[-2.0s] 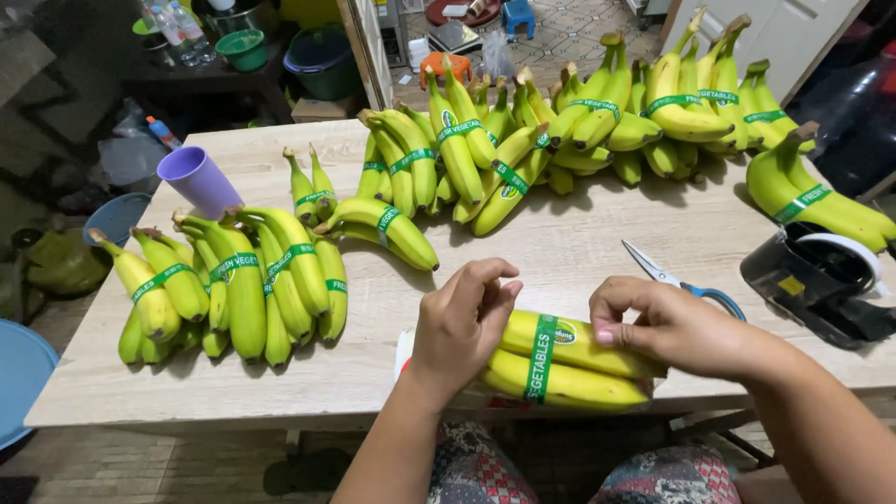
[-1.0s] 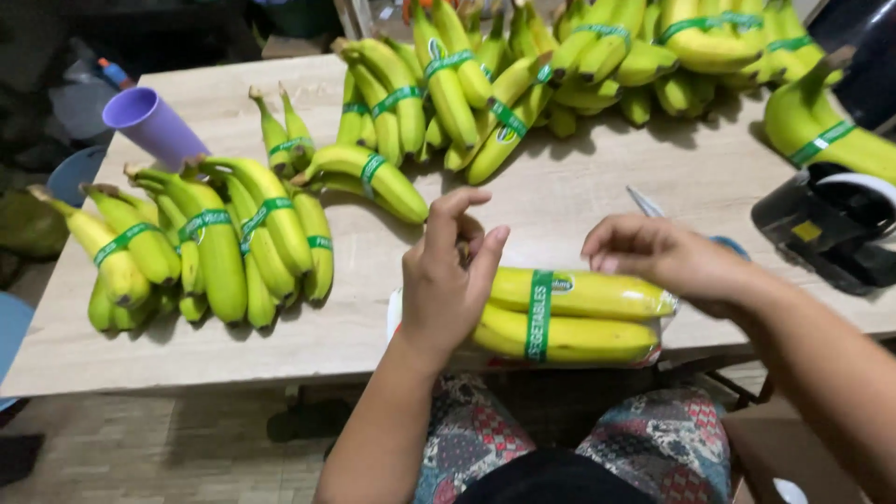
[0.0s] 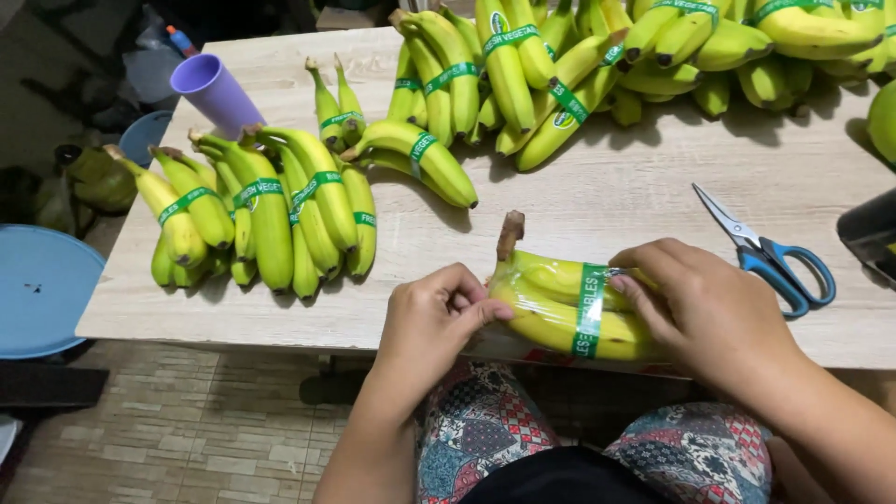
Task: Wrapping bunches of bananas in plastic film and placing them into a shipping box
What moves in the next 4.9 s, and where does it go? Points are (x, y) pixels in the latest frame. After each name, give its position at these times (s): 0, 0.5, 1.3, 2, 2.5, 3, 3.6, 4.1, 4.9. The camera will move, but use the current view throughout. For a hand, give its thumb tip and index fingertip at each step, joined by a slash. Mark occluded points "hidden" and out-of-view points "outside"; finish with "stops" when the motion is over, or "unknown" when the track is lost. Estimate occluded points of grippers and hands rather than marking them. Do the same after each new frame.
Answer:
pair of bananas with green band: (588, 308) (586, 309) (592, 285) (593, 292) (593, 275) (598, 278) (588, 303) (593, 306) (568, 300)
left hand: (512, 310)/(489, 312) (509, 281)/(513, 277) (493, 194)/(498, 204) (478, 185)/(484, 195) (484, 210)/(497, 226) (486, 244)/(491, 259) (461, 237)/(473, 250) (460, 219)/(476, 238) (482, 201)/(471, 215)
right hand: (618, 284)/(618, 273) (613, 286)/(617, 274) (609, 264)/(617, 252) (629, 247)/(626, 271) (656, 204)/(652, 217) (657, 204)/(662, 224) (621, 243)/(613, 235) (629, 253)/(612, 230) (596, 349)/(587, 240)

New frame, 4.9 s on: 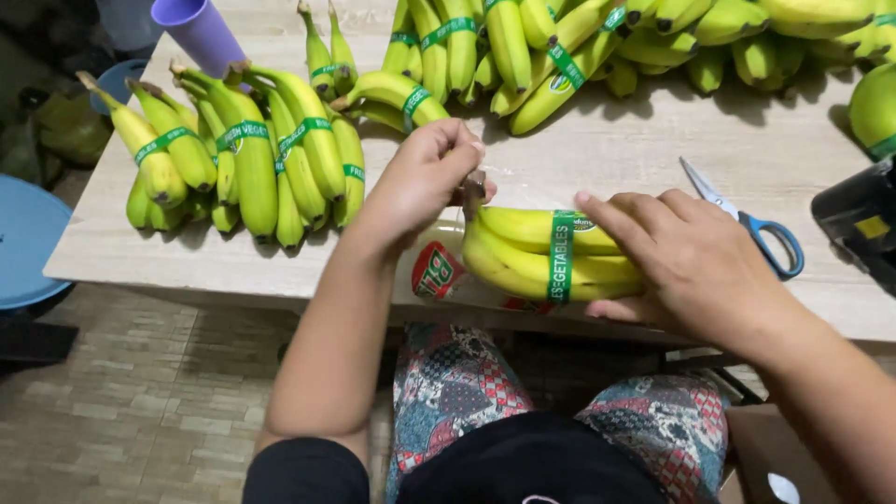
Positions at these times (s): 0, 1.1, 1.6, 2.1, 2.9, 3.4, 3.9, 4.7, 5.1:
pair of bananas with green band: (563, 255) (581, 200) (598, 226) (609, 185) (590, 169) (610, 154) (618, 146) (580, 94) (584, 248)
Bliss plastic film roll: (511, 284) (551, 279) (557, 210) stops
blue-handled scissors: (742, 221) (742, 221) (742, 221) (742, 221) (820, 266) (725, 268) (632, 266) (713, 191) (723, 205)
left hand: (483, 149)/(472, 163) (571, 344)/(573, 328) (588, 180)/(672, 175) (572, 241)/(636, 124) (587, 178)/(598, 178) (609, 156)/(624, 136) (616, 147)/(633, 128) (587, 79)/(587, 116) (588, 247)/(586, 250)
right hand: (585, 308)/(585, 196) (645, 237)/(584, 161) (675, 222)/(618, 230) (776, 130)/(694, 141) (821, 309)/(813, 241) (747, 310)/(719, 246) (647, 294)/(618, 245) (711, 203)/(717, 194) (760, 183)/(708, 193)

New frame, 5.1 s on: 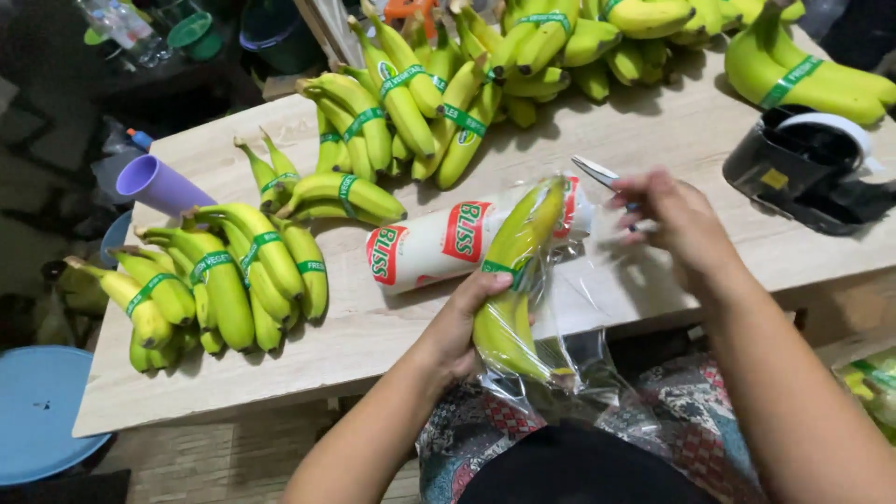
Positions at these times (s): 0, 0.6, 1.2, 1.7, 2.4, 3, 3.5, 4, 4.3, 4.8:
pair of bananas with green band: (511, 280) (544, 344) (570, 388) (562, 388) (568, 395) (554, 392) (529, 415) stops
left hand: (508, 281)/(519, 279) (543, 363)/(559, 317) (538, 384)/(584, 371) (545, 374)/(586, 358) (562, 392)/(591, 375) (542, 390)/(579, 364) (526, 449)/(559, 366) (524, 443)/(530, 350) (534, 442)/(528, 348) (536, 450)/(515, 354)
right hand: (640, 180)/(611, 196) (616, 266)/(605, 289) (630, 307)/(619, 321) (622, 466)/(593, 398) (627, 444)/(618, 450) outside/(629, 490) (605, 439)/(593, 421) (594, 454)/(586, 470) (587, 459)/(574, 469) (592, 483)/(578, 475)

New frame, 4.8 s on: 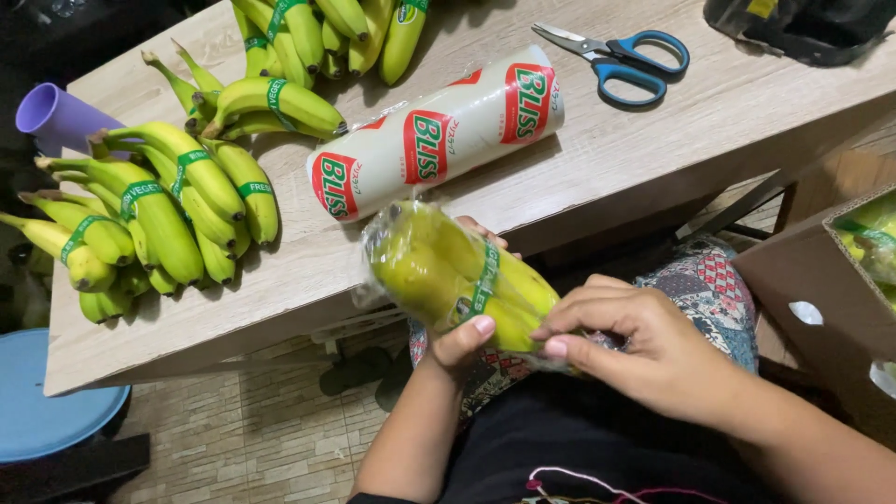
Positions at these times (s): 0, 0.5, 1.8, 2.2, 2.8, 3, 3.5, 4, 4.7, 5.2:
pair of bananas with green band: (473, 286) (463, 300) (455, 305) (466, 311) (474, 310) (489, 326) (487, 356) (494, 332) (504, 295) (561, 323)
left hand: (486, 319)/(459, 225) (477, 342)/(411, 232) (466, 344)/(403, 242) (480, 346)/(422, 252) (494, 357)/(442, 242) (508, 371)/(455, 246) (513, 410)/(468, 274) (505, 385)/(468, 253) (502, 341)/(502, 221) (561, 349)/(579, 292)
right hand: (550, 346)/(537, 343) (585, 321)/(575, 323) (606, 292)/(625, 291) (617, 278)/(623, 247) (576, 322)/(571, 331) (585, 276)/(573, 285) (545, 296)/(541, 310) (557, 285)/(552, 298) (570, 281)/(565, 266) (554, 262)/(567, 252)

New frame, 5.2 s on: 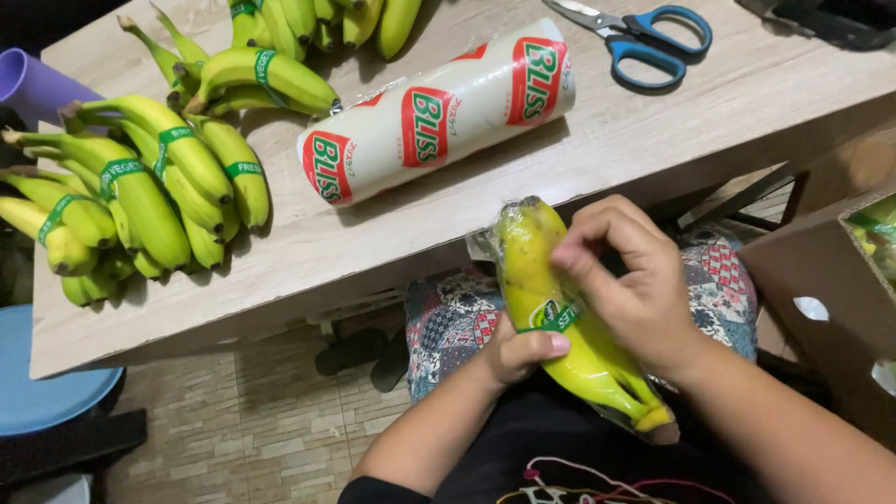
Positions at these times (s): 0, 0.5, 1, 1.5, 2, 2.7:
pair of bananas with green band: (563, 315) (563, 334) (559, 353) (574, 360) (623, 254) (585, 273)
left hand: (561, 342)/(582, 283) (558, 369)/(604, 302) (532, 386)/(619, 313) (548, 382)/(626, 330) (637, 326)/(573, 190) (592, 306)/(588, 250)
right hand: (558, 253)/(573, 242) (611, 175)/(602, 196) (598, 183)/(590, 202) (615, 255)/(604, 254) (627, 253)/(634, 194) (637, 240)/(642, 243)

